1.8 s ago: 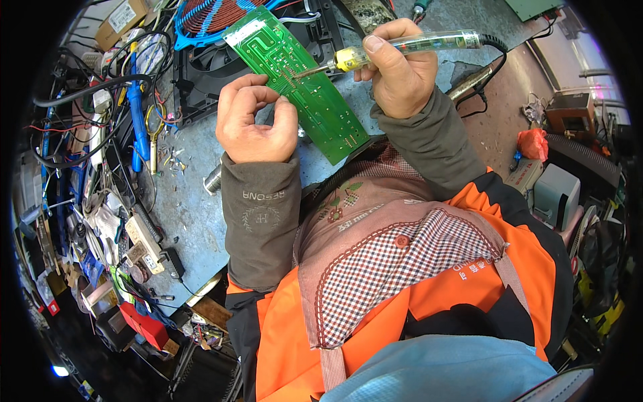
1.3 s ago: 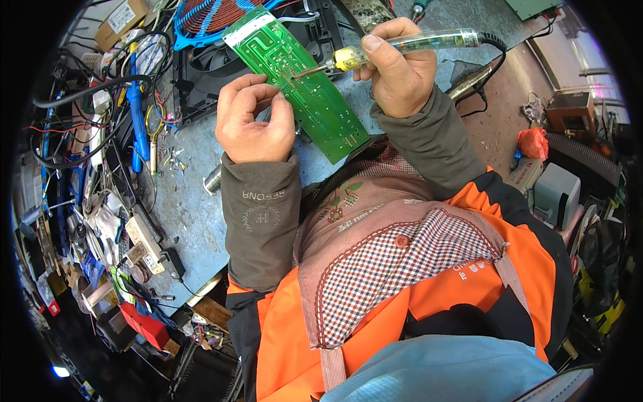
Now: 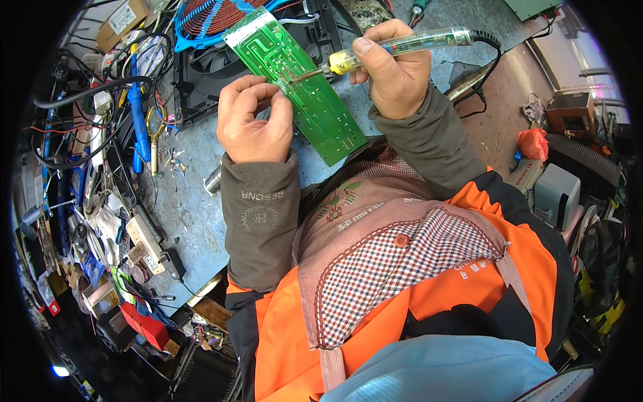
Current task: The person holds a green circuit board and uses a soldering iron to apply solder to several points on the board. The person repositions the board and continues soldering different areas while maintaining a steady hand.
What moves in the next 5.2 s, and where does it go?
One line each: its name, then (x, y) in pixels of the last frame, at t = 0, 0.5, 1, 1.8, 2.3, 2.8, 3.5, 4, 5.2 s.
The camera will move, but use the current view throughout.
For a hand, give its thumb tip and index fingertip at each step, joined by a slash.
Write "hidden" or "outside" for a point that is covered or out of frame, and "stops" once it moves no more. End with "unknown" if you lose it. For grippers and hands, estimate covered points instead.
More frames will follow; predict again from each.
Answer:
soldering iron with clear handle and yellow collar: (381, 50) (384, 52) (382, 52) (380, 51) (386, 52) (382, 53) (380, 55) (392, 58) (386, 49)
thin solder wire: (281, 89) (282, 90) (282, 90) (282, 91) (283, 91) (284, 91) (284, 92) (253, 82) (281, 92)

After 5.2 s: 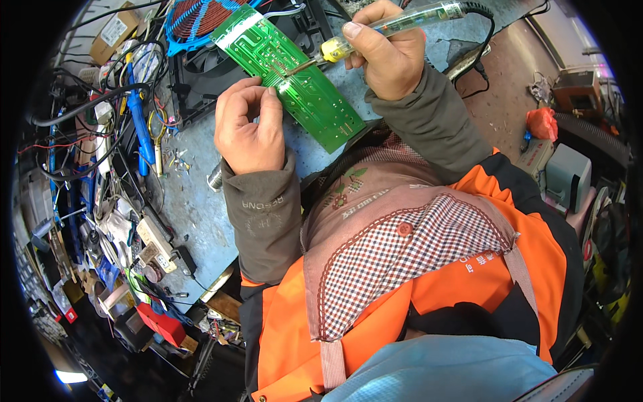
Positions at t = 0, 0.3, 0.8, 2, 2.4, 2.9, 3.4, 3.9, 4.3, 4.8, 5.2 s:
thin solder wire: (274, 84) (274, 84) (275, 84) (276, 84) (276, 84) (277, 84) (276, 84) (276, 84) (276, 85) (272, 83) (243, 84)
left hand: (271, 92)/(265, 92) (271, 90)/(265, 90) (271, 91)/(265, 90) (271, 90)/(266, 90) (272, 91)/(267, 91) (273, 91)/(268, 90) (274, 91)/(268, 90) (272, 91)/(267, 91) (272, 91)/(266, 90) (269, 90)/(264, 91) (241, 93)/(240, 92)
right hand: (348, 31)/(352, 32) (345, 31)/(349, 33) (346, 31)/(350, 33) (344, 33)/(349, 33) (350, 35)/(356, 36) (347, 37)/(351, 36) (344, 36)/(347, 36) (343, 35)/(346, 37) (343, 35)/(346, 36) (366, 24)/(367, 27) (369, 20)/(368, 23)

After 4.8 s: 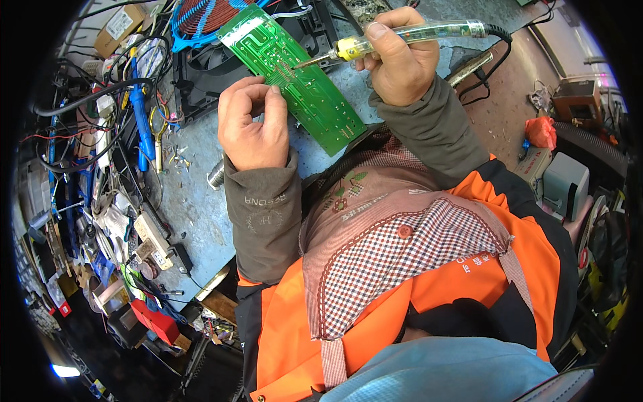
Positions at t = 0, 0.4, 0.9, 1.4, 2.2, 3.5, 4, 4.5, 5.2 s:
soldering iron with clear handle and yellow collar: (391, 37) (391, 35) (387, 33) (374, 33) (369, 34) (371, 36) (369, 38) (369, 38) (378, 36)
thin solder wire: (276, 83) (248, 83) (251, 79) (268, 75) stops
left hand: (273, 90)/(268, 91) (245, 91)/(243, 91) (252, 88)/(248, 87) (267, 81)/(262, 81) (267, 82)/(262, 80) (267, 84)/(264, 82) (269, 82)/(264, 81) stops
right hand: (372, 28)/(373, 32) (375, 24)/(375, 27) (373, 27)/(368, 26) (355, 30)/(351, 27) (346, 34)/(343, 29) (347, 35)/(348, 30) (342, 39)/(346, 32) (343, 39)/(346, 34) (355, 32)/(357, 28)

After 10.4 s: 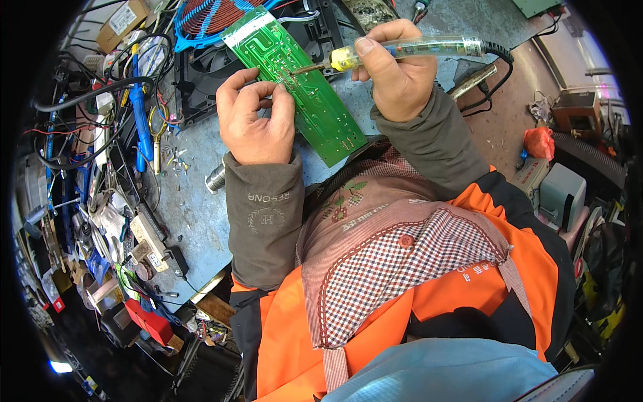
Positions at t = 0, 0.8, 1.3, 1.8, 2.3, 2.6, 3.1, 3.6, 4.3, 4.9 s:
soldering iron with clear handle and yellow collar: (386, 50) (391, 53) (389, 53) (386, 53) (394, 55) (391, 54) (389, 51) (429, 45) (464, 42) (406, 42)
thin solder wire: (283, 81) (284, 81) (284, 82) (284, 81) (284, 82) (284, 81) (282, 81) (281, 81) (253, 82) (283, 81)
right hand: (357, 47)/(362, 43) (363, 47)/(367, 45) (362, 50)/(364, 46) (357, 48)/(362, 45) (366, 47)/(370, 45) (366, 47)/(368, 44) (362, 48)/(366, 45) (431, 36)/(419, 32) (433, 31)/(436, 32) (409, 35)/(396, 28)

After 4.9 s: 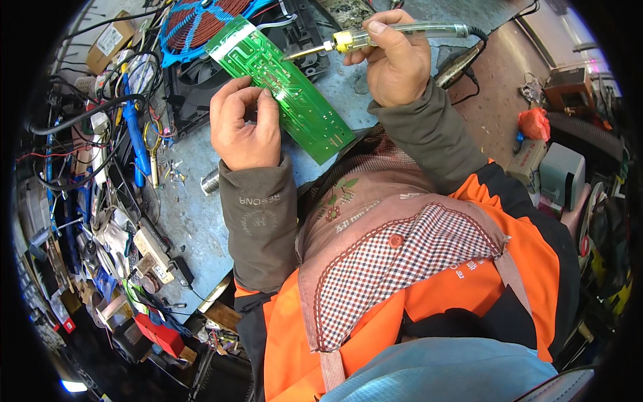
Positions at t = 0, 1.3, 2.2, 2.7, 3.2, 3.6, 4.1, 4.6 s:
soldering iron with clear handle and yellow collar: (382, 34) (367, 37) (369, 47) (366, 49) (368, 58) stops
right hand: (383, 27)/(370, 22) (356, 36)/(348, 33) (351, 48)/(347, 41) (345, 49)/(345, 43) (335, 60)/(343, 50) stops

